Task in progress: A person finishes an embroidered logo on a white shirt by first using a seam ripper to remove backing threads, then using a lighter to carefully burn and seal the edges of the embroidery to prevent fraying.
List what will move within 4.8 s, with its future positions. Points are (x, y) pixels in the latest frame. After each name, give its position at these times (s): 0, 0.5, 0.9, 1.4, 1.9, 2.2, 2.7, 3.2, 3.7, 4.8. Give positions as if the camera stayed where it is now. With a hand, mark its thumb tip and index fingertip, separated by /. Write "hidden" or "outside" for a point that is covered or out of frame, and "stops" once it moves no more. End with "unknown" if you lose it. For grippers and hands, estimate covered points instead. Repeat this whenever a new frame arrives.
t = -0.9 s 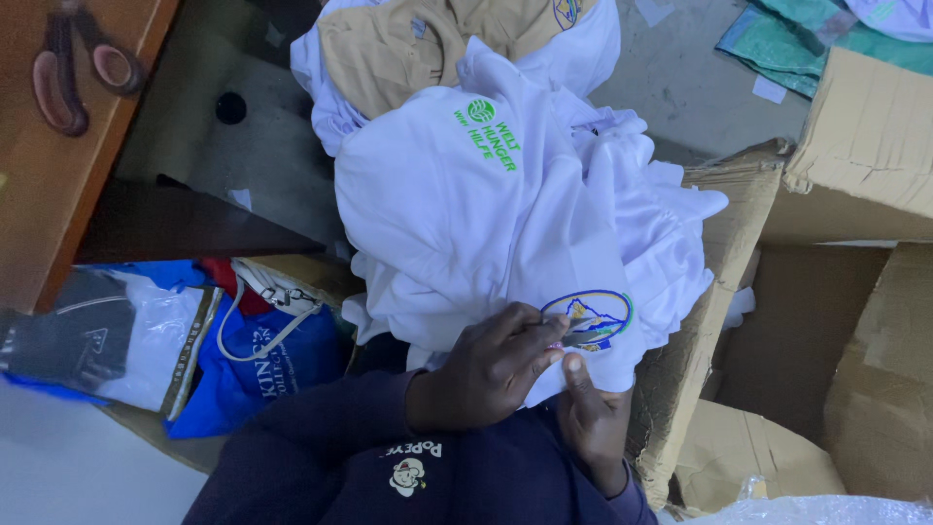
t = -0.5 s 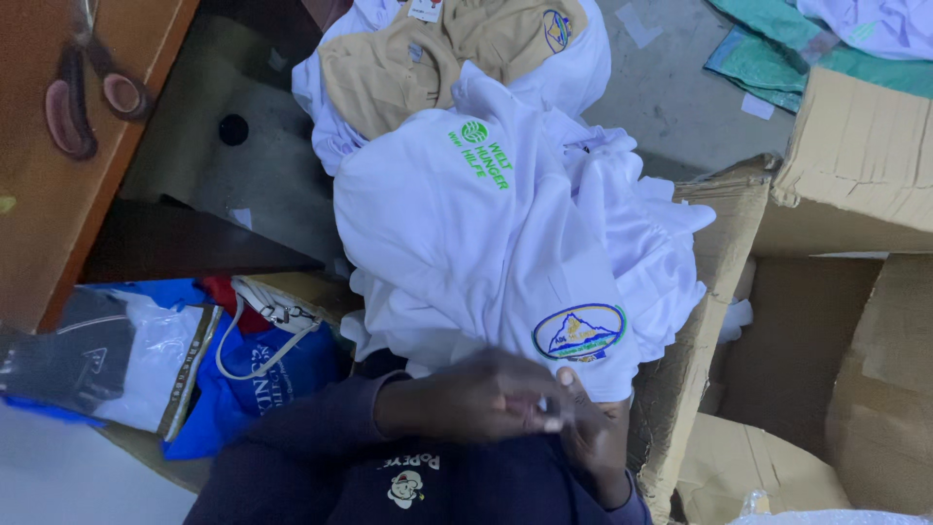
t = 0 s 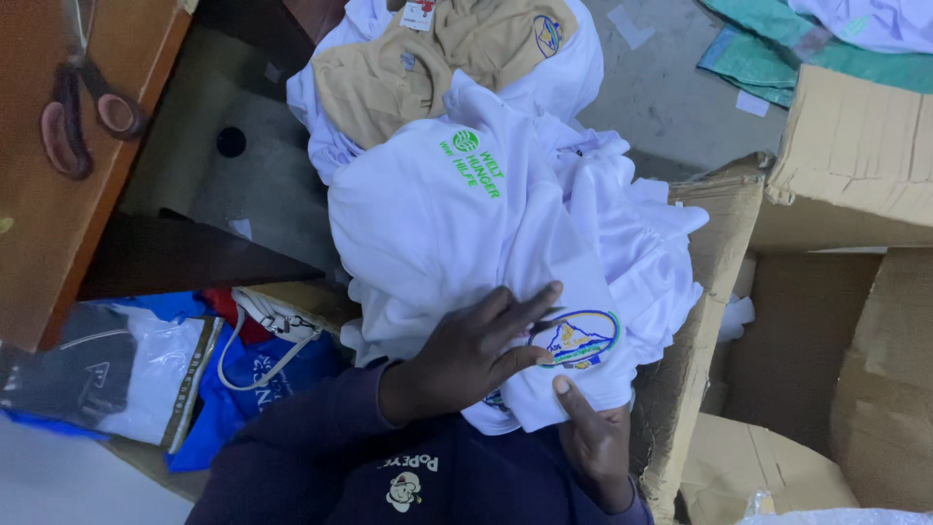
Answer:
small metal seam ripper: (542, 327) (551, 345) (552, 343) (561, 338) (555, 344) (558, 341) (562, 335) (559, 341) (566, 335) (583, 360)
left hand: (546, 353)/(553, 288) (540, 357)/(556, 319) (541, 353)/(558, 323) (537, 346)/(562, 318) (545, 355)/(564, 316) (542, 354)/(564, 319) (541, 345)/(564, 315) (540, 351)/(563, 322) (525, 336)/(561, 321) (565, 361)/(585, 336)

